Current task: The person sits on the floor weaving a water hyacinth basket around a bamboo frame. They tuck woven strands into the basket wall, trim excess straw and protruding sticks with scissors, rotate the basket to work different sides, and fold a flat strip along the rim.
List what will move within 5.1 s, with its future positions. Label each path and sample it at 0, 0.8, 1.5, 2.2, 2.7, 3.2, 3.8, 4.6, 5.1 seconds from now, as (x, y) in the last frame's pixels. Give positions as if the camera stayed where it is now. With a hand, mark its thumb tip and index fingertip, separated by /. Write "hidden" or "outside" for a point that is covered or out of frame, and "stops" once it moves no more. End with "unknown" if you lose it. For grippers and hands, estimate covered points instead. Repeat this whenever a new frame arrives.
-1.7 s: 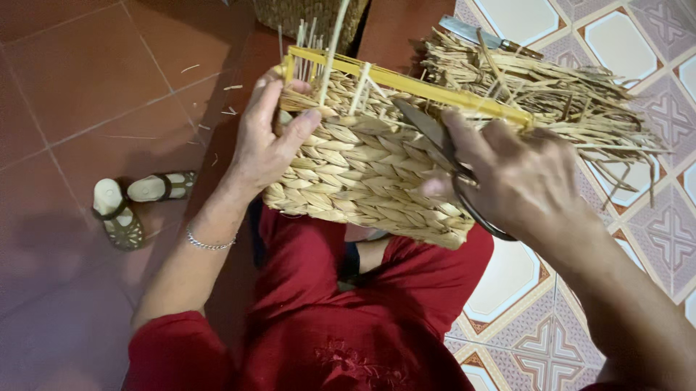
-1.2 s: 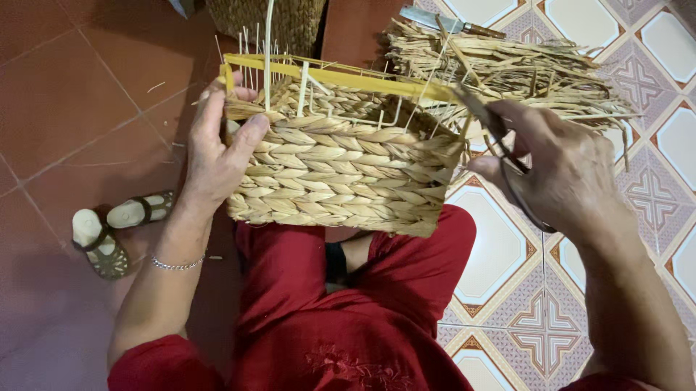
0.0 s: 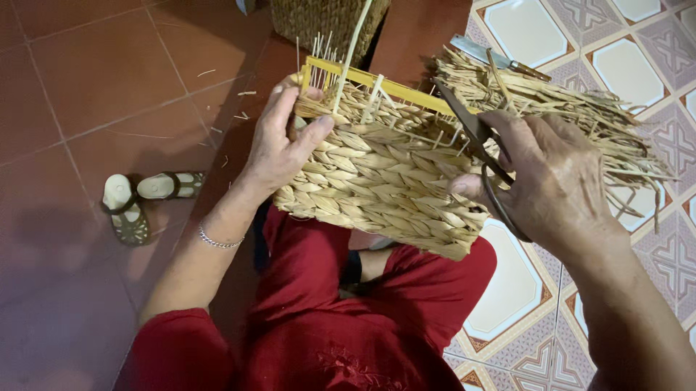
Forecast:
woven water hyacinth basket: (386, 163) (394, 168) (394, 176) (384, 179) (370, 163) (367, 147) (441, 179) (453, 181) (448, 189)
large metal scissors: (478, 139) (573, 123) (542, 213) (476, 267) (435, 259) (458, 214) (546, 260) (521, 290) (500, 269)
left hand: (329, 120)/(312, 88) (364, 63)/(365, 65) (344, 151)/(345, 143) (478, 218)/(480, 183) (400, 145)/(382, 150) (308, 92)/(308, 104) (340, 101)/(342, 109) (354, 145)/(358, 130) (433, 227)/(440, 213)
right hand: (453, 186)/(495, 121) (565, 153)/(549, 106) (535, 220)/(533, 205) (475, 268)/(461, 246) (430, 257)/(430, 238) (476, 197)/(460, 185) (544, 249)/(539, 246) (507, 278)/(527, 262) (483, 285)/(510, 257)

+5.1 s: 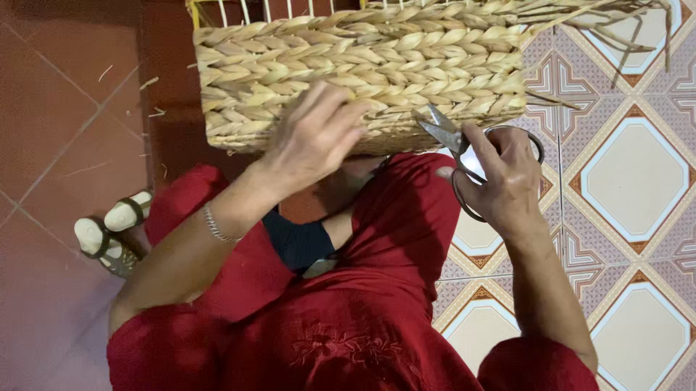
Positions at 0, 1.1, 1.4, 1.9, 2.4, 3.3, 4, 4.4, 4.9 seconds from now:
woven water hyacinth basket: (361, 71) (356, 78) (352, 84) (330, 99) (324, 95) (327, 95) (323, 89) (319, 86) (315, 84)
large metal scissors: (459, 144) (453, 152) (516, 167) (508, 181) (500, 187) (503, 172) (500, 148) (508, 150) (527, 154)
left hand: (363, 126)/(362, 105) (373, 127)/(373, 127) (347, 148)/(353, 138) (407, 160)/(408, 137) (455, 128)/(451, 127) (445, 138)/(456, 125) (438, 151)/(464, 121) (435, 149)/(464, 118) (426, 140)/(459, 115)
right hand: (447, 171)/(464, 127) (442, 177)/(460, 126) (490, 181)/(524, 147) (484, 194)/(520, 165) (475, 201)/(511, 173) (480, 194)/(511, 158) (498, 176)/(495, 143) (497, 166)/(490, 140) (499, 173)/(518, 131)

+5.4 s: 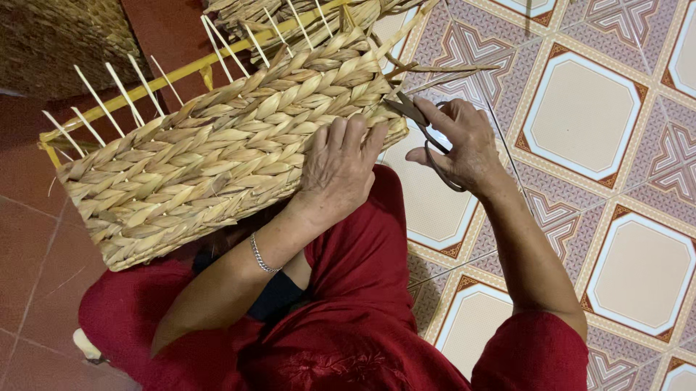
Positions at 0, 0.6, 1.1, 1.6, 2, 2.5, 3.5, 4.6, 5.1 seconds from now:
woven water hyacinth basket: (231, 144) (230, 143) (235, 136) (251, 119) (268, 119) (260, 121) (260, 116) (264, 111) (264, 87)
large metal scissors: (419, 117) (417, 114) (459, 110) (418, 75) (377, 68) (342, 59) (365, 71) (363, 70) (327, 88)
left hand: (365, 164)/(380, 122) (360, 159)/(368, 134) (360, 172)/(366, 149) (256, 75)/(262, 75) (312, 31)/(308, 34) (289, 26)/(293, 37) (279, 94)/(281, 74) (196, 55)/(199, 37) (245, 114)/(243, 117)
right hand: (407, 162)/(419, 103) (403, 152)/(418, 95) (435, 124)/(449, 82) (417, 105)/(417, 51) (379, 103)/(378, 49) (354, 90)/(341, 39) (368, 107)/(357, 51) (362, 104)/(357, 48) (353, 111)/(314, 67)

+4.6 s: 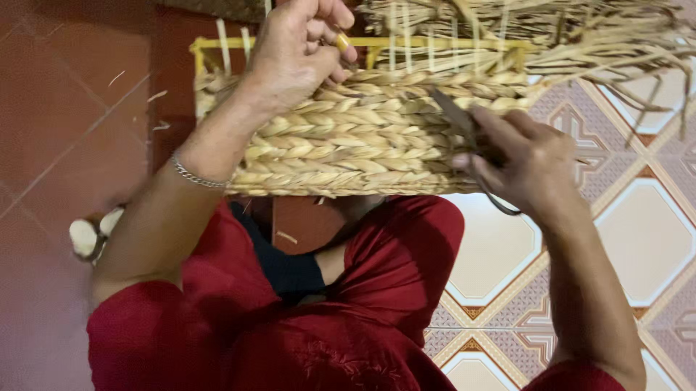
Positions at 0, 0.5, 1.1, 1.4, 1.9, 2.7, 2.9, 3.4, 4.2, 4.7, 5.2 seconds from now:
woven water hyacinth basket: (362, 125) (373, 104) (350, 106) (343, 109) (355, 114) (345, 116) (346, 117) (341, 118) (350, 122) stops
large metal scissors: (470, 130) (433, 132) (335, 140) (335, 137) (441, 143) (362, 171) (360, 169) (409, 152) (412, 195) (372, 177) (373, 172)
left hand: (330, 51)/(343, 37) (344, 120)/(340, 121) (313, 94)/(315, 91) (295, 67)/(299, 71) (338, 150)/(328, 138) (322, 141)/(324, 136) (323, 142)/(324, 136) (296, 119)/(293, 121) (308, 151)/(317, 150) (316, 133)/(313, 129) (305, 122)/(305, 126)
right hand: (452, 159)/(475, 109) (444, 163)/(432, 111) (342, 169)/(327, 112) (344, 163)/(336, 113) (430, 176)/(442, 122) (371, 202)/(357, 149) (370, 200)/(353, 147) (396, 191)/(408, 131) (404, 229)/(412, 172) (364, 224)/(367, 157) (380, 202)/(378, 149)

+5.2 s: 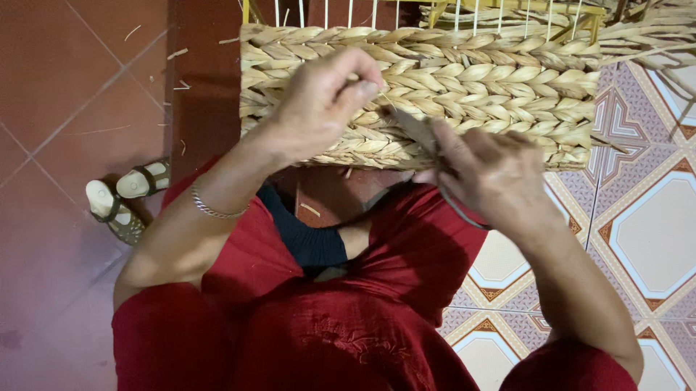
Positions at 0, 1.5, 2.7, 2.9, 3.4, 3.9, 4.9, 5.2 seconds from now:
woven water hyacinth basket: (418, 89) (416, 101) (416, 104) (415, 104) (416, 103) (414, 103) (419, 102) (420, 100)
large metal scissors: (433, 146) (468, 178) (507, 182) (500, 186) (476, 187) (477, 187) (440, 186) (420, 177)
left hand: (375, 86)/(373, 91) (422, 162)/(420, 155) (402, 173)/(404, 158) (407, 161)/(402, 158) (406, 151)/(402, 150) (402, 159)/(394, 157) (407, 137)/(416, 130) (413, 140)/(422, 134)
right hand: (435, 177)/(442, 121) (455, 203)/(474, 154) (477, 209)/(522, 158) (471, 210)/(512, 164) (461, 213)/(482, 166) (468, 215)/(481, 164) (435, 213)/(442, 169) (414, 203)/(423, 156)

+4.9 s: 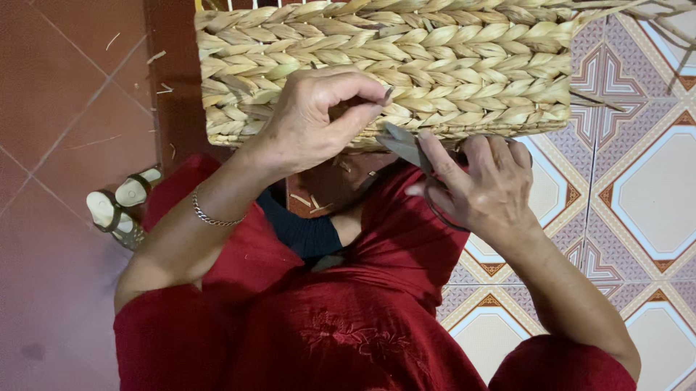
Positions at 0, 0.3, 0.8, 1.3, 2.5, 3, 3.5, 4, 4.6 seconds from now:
woven water hyacinth basket: (385, 65) (384, 62) (386, 59) (382, 50) (344, 29) (366, 34) (380, 51) (382, 59) (383, 59)
large metal scissors: (422, 156) (399, 148) (438, 135) (447, 126) (289, 68) (450, 47) (474, 100) (471, 120) (422, 122)
left hand: (377, 104)/(385, 96) (382, 107)/(391, 99) (344, 110)/(368, 108) (235, 33)/(242, 15) (226, 6)/(228, 4) (246, 46)/(242, 31) (322, 73)/(331, 67) (348, 91)/(353, 79) (342, 98)/(344, 84)
right hand: (421, 185)/(420, 136) (397, 177)/(398, 124) (419, 172)/(439, 109) (441, 158)/(453, 100) (308, 94)/(275, 35) (423, 92)/(448, 12) (457, 141)/(480, 78) (453, 157)/(473, 97) (427, 161)/(422, 100)

